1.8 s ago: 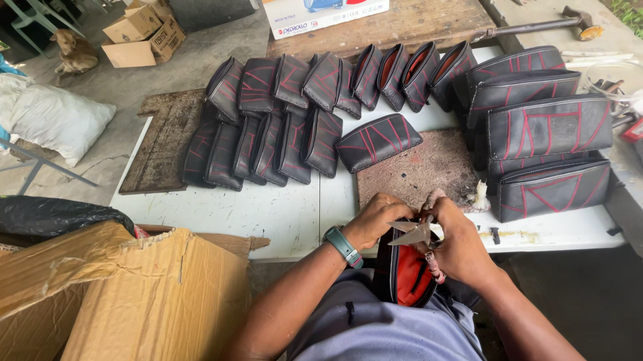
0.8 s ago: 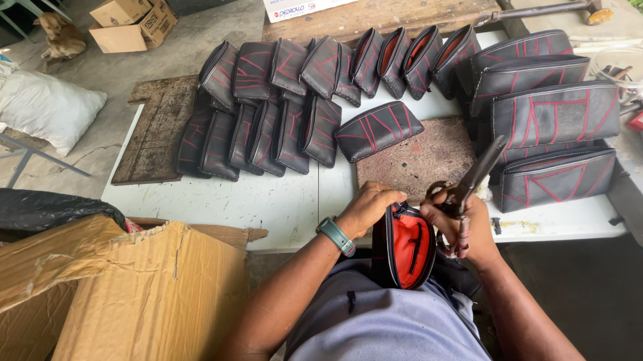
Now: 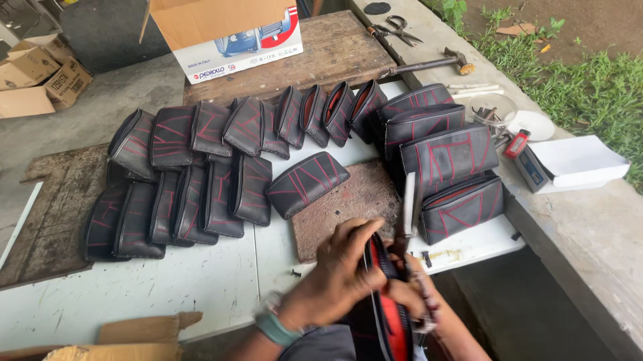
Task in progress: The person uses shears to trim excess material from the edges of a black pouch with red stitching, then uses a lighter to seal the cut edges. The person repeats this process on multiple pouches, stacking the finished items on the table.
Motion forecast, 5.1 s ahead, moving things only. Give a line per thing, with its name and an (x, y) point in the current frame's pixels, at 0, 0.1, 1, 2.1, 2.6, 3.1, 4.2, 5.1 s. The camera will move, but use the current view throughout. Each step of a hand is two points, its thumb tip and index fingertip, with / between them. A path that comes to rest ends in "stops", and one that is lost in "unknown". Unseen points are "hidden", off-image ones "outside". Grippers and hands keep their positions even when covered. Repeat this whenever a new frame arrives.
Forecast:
large shears with wrapped handles: (406, 246) (437, 226) (522, 241) (368, 239) (394, 267) (381, 252) (442, 330) (424, 315)
black pouch with red stitching: (380, 301) (405, 293) (429, 98) stops
black pouch with red stitching: (307, 183) (307, 183) (318, 182) (326, 277) (339, 322) (348, 325) (356, 320) (358, 323)
left hand: (389, 280)/(378, 218) (374, 268)/(387, 230) (317, 185)/(293, 169) (326, 295)/(343, 287) (340, 283)/(340, 256) (343, 268)/(337, 286) (352, 265)/(359, 270) (365, 267)/(367, 275)
right hand: (388, 286)/(383, 245) (406, 272)/(403, 253) (498, 251)/(486, 249) (350, 274)/(357, 248) (362, 278)/(373, 268) (357, 284)/(364, 274) (470, 333)/(450, 347) (419, 336)/(431, 322)

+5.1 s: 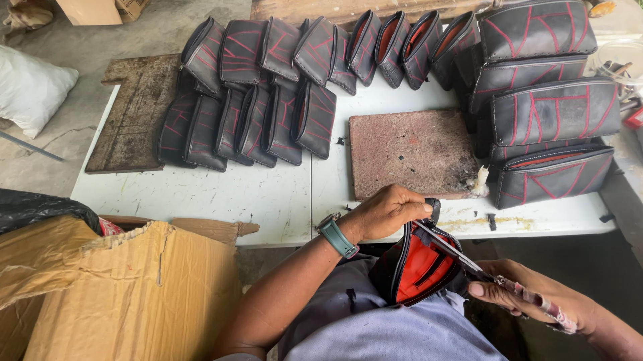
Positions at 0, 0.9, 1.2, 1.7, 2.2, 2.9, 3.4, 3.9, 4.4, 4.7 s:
large shears with wrapped handles: (477, 271) (538, 281) (463, 217) (404, 161) (387, 169) stops
black pouch with red stitching: (420, 261) (415, 250) (432, 245) (329, 201) (353, 191) (365, 181) (393, 175) (458, 114) (420, 119) (420, 119)
red lighter: outside outside outside outside outside (642, 112) outside (574, 155) (524, 189) (518, 192)
reddish stone slab with candle stub: (413, 155) (413, 155) (413, 155) (413, 155) (413, 155) (413, 155) (413, 155) (413, 155) (410, 168) (407, 178)
left hand: (429, 210)/(427, 221) (401, 200)/(410, 210) (457, 271)/(433, 190) (327, 176)/(316, 143) (342, 175)/(328, 147) (369, 189)/(351, 159) (388, 166)/(377, 147) (465, 138)/(464, 77) (445, 204)/(457, 185) (426, 227)/(443, 214)
right hand: (471, 288)/(481, 280) (531, 309)/(489, 289) (445, 238)/(426, 222) (403, 188)/(405, 167) (618, 64)/(635, 57) (632, 112)/outside outside (529, 183)/(548, 184) (499, 209)/(505, 206) (495, 208)/(510, 215)

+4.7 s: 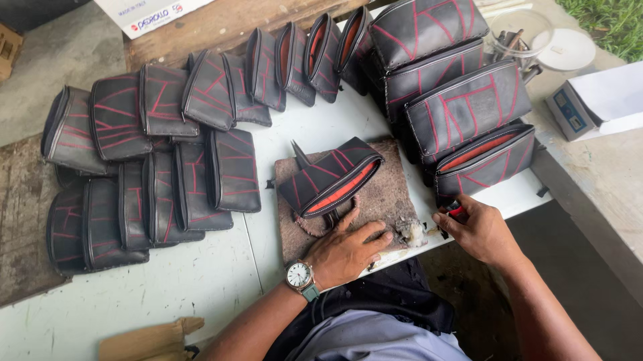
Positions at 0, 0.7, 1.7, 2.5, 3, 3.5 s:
red lighter: (453, 211) (432, 232) (428, 230) (435, 230) (565, 143) (552, 141)
left hand: (377, 259)/(390, 240) (400, 188)/(432, 199) (402, 187)/(434, 201) (404, 184)/(436, 200) (439, 183)/(451, 218) (445, 188)/(449, 226)
right hand: (438, 216)/(453, 217) (431, 243)/(443, 233) (428, 240)/(436, 229) (440, 252)/(434, 225) (558, 147)/(575, 135) (549, 147)/(550, 141)

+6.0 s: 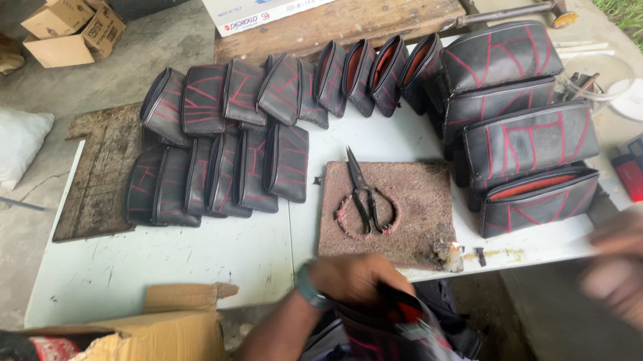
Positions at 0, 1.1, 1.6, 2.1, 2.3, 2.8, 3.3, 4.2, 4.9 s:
black pouch with red stitching: (392, 326) (411, 335) (442, 348) (452, 303) (455, 299) (454, 296) (452, 296) (459, 296) (454, 302)
short metal rod tool: hidden (472, 315) (508, 321) (509, 299) (512, 294) (511, 289) (505, 286) (516, 289) (560, 276)
left hand: (388, 311)/(405, 309) (419, 296)/(399, 296) (425, 332)/(424, 310) (440, 273)/(441, 270) (441, 268)/(439, 265) (439, 265)/(438, 261) (432, 271)/(431, 265) (443, 268)/(439, 262) (438, 292)/(435, 282)
right hand: (568, 277)/(557, 239) (433, 316)/(446, 322) (471, 353)/(481, 333) (477, 296)/(491, 303) (479, 293)/(493, 299) (478, 287)/(493, 293) (470, 287)/(489, 293) (484, 289)/(500, 293) (546, 257)/(521, 250)

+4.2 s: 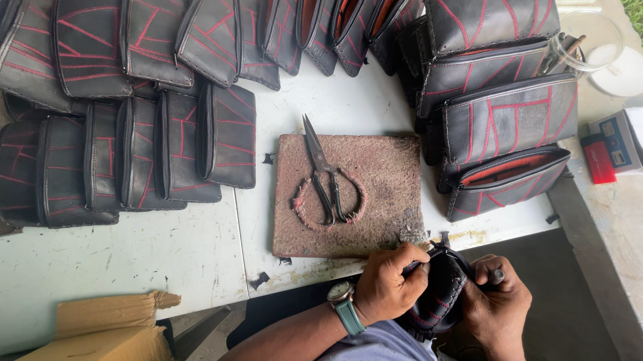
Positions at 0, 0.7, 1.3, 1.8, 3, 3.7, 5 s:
black pouch with red stitching: (438, 291) (442, 316) (443, 313) (450, 316) (415, 198) (451, 349) (437, 293)
short metal rod tool: (494, 278) (545, 269) (495, 262) (488, 265) (477, 274) (515, 270) (487, 283)
left hand: (427, 267)/(423, 261) (423, 302)/(422, 294) (423, 299)/(425, 291) (427, 306)/(430, 301) (371, 161)/(413, 155) (437, 322)/(436, 317) (422, 274)/(416, 269)
right hand: (460, 274)/(477, 282) (537, 252)/(502, 233) (466, 268)/(448, 204) (465, 270)/(439, 204) (453, 277)/(455, 206) (509, 257)/(492, 218) (456, 282)/(457, 278)

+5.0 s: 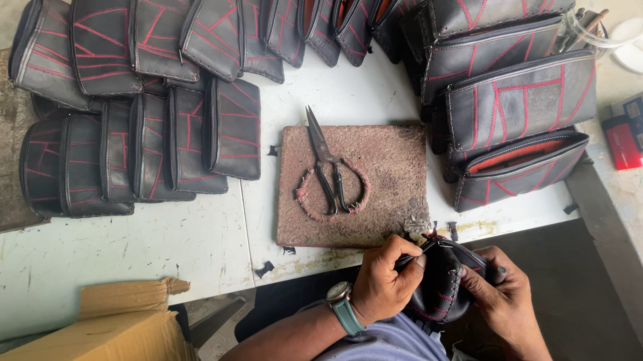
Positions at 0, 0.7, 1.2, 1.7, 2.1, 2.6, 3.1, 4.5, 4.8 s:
black pouch with red stitching: (442, 281) (443, 276) (444, 302) (444, 329) (436, 337) (452, 327) (458, 333) (460, 284) (453, 275)
short metal rod tool: (496, 273) (502, 272) (504, 311) (509, 344) (503, 344) (516, 309) (508, 308) (509, 267) (503, 254)
left hand: (423, 260)/(417, 254) (429, 256)/(421, 247) (448, 349)/(450, 346) outside (440, 352)/(447, 328) (440, 301)/(444, 302) (453, 319)/(443, 315) (440, 273)/(438, 262) (433, 261)/(430, 251)
right hand: (464, 272)/(465, 269) (468, 269)/(471, 267) (464, 313)/(473, 305) (471, 355)/(467, 319) (467, 347)/(456, 316) (486, 297)/(483, 292) (473, 310)/(472, 300) (480, 253)/(490, 259) (472, 242)/(484, 247)

